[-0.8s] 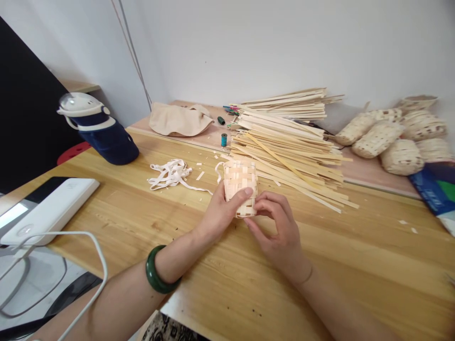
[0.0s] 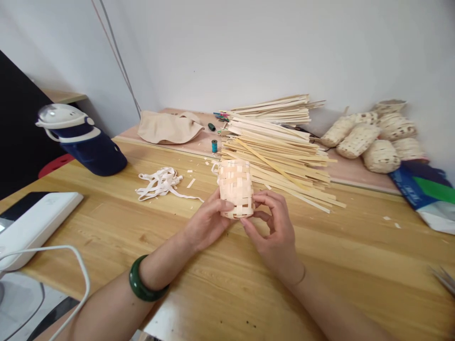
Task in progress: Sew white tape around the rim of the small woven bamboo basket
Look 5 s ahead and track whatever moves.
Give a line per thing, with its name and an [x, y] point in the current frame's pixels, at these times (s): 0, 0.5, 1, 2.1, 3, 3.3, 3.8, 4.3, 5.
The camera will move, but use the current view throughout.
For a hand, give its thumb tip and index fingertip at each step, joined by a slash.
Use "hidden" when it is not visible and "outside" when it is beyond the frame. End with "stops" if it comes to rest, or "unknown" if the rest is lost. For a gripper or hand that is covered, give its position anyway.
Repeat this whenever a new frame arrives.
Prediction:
left hand: [237, 206]/[243, 183] [237, 201]/[249, 196] [240, 202]/[249, 197] [239, 197]/[245, 194] [242, 200]/[247, 200] [244, 203]/[247, 199] [240, 199]/[243, 194] [235, 194]/[246, 196] [237, 202]/[250, 198]
right hand: [245, 217]/[251, 201] [239, 220]/[250, 206] [239, 221]/[249, 215] [238, 221]/[248, 213] [240, 220]/[246, 211] [240, 220]/[247, 214] [250, 210]/[249, 204] [241, 219]/[245, 202] [237, 223]/[246, 206]

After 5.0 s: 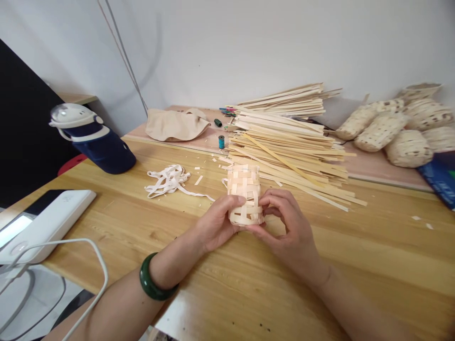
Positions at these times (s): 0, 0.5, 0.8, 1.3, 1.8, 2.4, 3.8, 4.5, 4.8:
left hand: [248, 200]/[260, 195] [242, 187]/[255, 185] [243, 188]/[254, 186] [246, 196]/[256, 192] [249, 200]/[258, 197] [247, 202]/[252, 181] [249, 192]/[257, 191] [252, 201]/[258, 195] [248, 195]/[258, 195]
right hand: [248, 222]/[257, 204] [255, 216]/[262, 197] [256, 216]/[258, 199] [253, 217]/[258, 203] [252, 217]/[260, 213] [261, 215]/[261, 202] [249, 218]/[262, 199] [247, 220]/[260, 208] [251, 221]/[262, 199]

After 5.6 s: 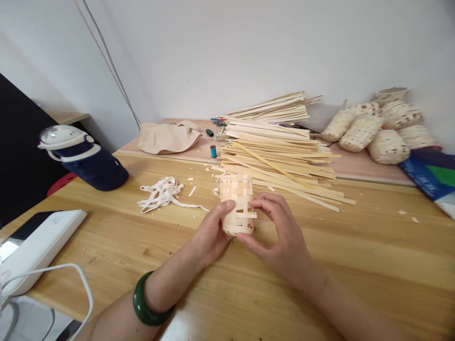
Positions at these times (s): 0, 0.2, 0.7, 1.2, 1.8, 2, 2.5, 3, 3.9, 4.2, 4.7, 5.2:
small woven bamboo basket with white tape attached: [237, 204] [237, 204] [237, 206] [238, 205] [238, 208] [237, 207] [237, 211] stops
left hand: [236, 200]/[247, 201] [237, 202]/[248, 202] [240, 207]/[248, 207] [236, 199]/[249, 201] [239, 204]/[251, 203] [237, 202]/[251, 204] [238, 201]/[252, 206] [238, 202]/[248, 206] [238, 202]/[248, 205] [240, 204]/[249, 207] [235, 200]/[250, 204] [236, 207]/[247, 213]
right hand: [241, 231]/[250, 206] [242, 230]/[248, 206] [242, 233]/[248, 211] [240, 234]/[252, 200] [242, 236]/[251, 217] [242, 236]/[254, 211] [236, 244]/[252, 203] [235, 244]/[253, 208] [238, 241]/[251, 214] [242, 238]/[252, 204] [246, 232]/[251, 205] [242, 235]/[248, 209]

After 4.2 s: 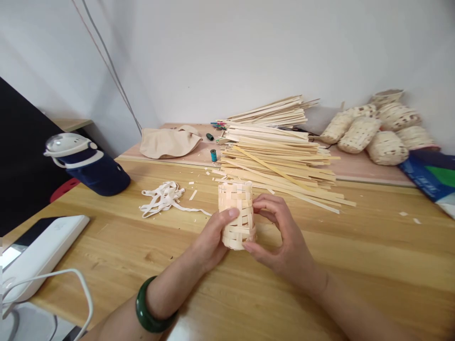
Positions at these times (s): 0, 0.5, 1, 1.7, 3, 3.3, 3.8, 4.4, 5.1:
small woven bamboo basket with white tape attached: [237, 215] [237, 215] [236, 217] [234, 210] [235, 210] [238, 206] [242, 207] [242, 206] [218, 219]
left hand: [240, 207]/[250, 211] [236, 204]/[251, 207] [236, 211]/[247, 216] [228, 195]/[246, 201] [235, 203]/[248, 208] [239, 202]/[248, 199] [247, 209]/[246, 197] [244, 211]/[246, 195] [207, 208]/[227, 204]
right hand: [243, 242]/[252, 208] [247, 236]/[251, 209] [243, 239]/[248, 212] [246, 236]/[248, 212] [247, 235]/[251, 210] [258, 222]/[253, 203] [263, 216]/[259, 218] [266, 210]/[260, 213] [387, 238]/[391, 244]

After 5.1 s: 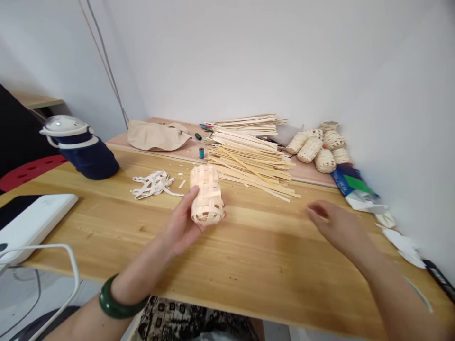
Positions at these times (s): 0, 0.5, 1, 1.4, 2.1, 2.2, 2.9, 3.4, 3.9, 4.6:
small woven bamboo basket with white tape attached: [207, 194] [206, 274] [202, 302] [199, 319] [209, 320] [211, 318] [205, 315] [203, 317] [214, 315] [218, 336]
white-handled scissors: [419, 292] [395, 316] outside outside outside outside outside outside outside outside
left hand: [200, 185]/[213, 184] [193, 262]/[230, 251] [191, 301]/[215, 280] [195, 338]/[216, 289] [205, 340]/[215, 280] [207, 340]/[216, 280] [209, 332]/[221, 289] [205, 331]/[216, 292] [199, 319]/[227, 287] outside/[236, 304]

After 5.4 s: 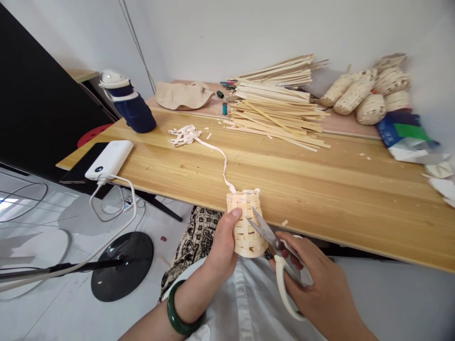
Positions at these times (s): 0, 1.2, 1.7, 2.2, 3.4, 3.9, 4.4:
small woven bamboo basket with white tape attached: [247, 224] [252, 226] [236, 219] [235, 225] [233, 215] [234, 206] [245, 203]
white-handled scissors: [279, 252] [306, 246] [377, 204] [383, 211] stops
left hand: [240, 207]/[252, 208] [241, 207]/[262, 210] [222, 194]/[249, 195] [223, 197]/[255, 203] [216, 192]/[249, 192] [213, 188]/[243, 189] [223, 190]/[242, 182]
right hand: [279, 258]/[276, 236] [306, 244]/[304, 226] [362, 209]/[357, 203] [346, 235]/[342, 243] [262, 243]/[258, 219] [268, 239]/[264, 216] [259, 229]/[260, 206]

